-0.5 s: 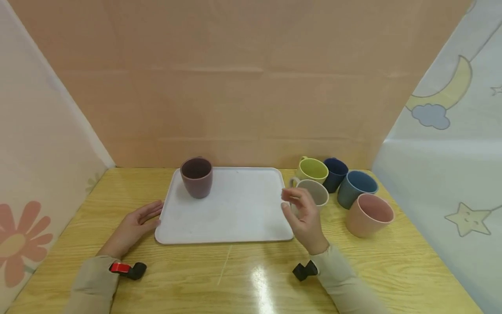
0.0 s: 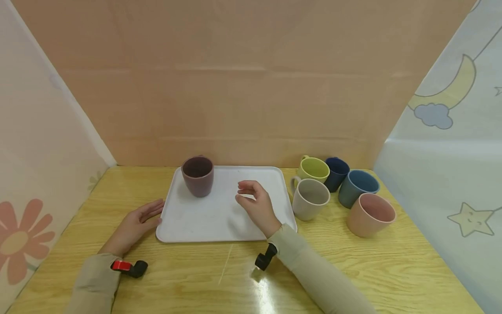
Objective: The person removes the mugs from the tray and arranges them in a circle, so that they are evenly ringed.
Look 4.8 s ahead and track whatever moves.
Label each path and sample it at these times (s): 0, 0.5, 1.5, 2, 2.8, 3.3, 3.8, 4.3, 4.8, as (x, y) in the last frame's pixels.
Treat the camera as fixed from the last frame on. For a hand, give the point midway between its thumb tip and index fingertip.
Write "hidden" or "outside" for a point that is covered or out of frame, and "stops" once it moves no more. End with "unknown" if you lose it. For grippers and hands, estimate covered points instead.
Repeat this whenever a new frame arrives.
dark purple mug: (198, 176) (198, 176) (199, 176) (201, 179) (214, 191) (236, 202) (279, 212) (316, 228) (337, 242)
right hand: (240, 191) (216, 177) (202, 173) (204, 176) (219, 188) (244, 201) (290, 213) (331, 232) (352, 244)

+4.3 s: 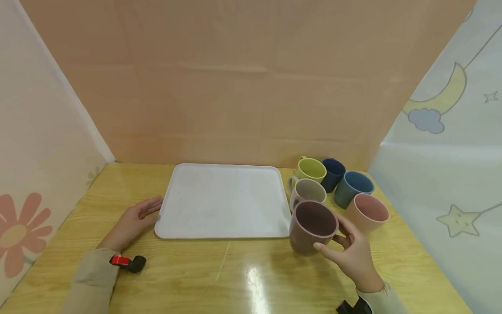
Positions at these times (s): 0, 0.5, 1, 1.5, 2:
dark purple mug: (313, 227) (333, 240) (336, 230) (336, 225) (337, 221)
right hand: (327, 230) (348, 242) (350, 231) (347, 229) (347, 225)

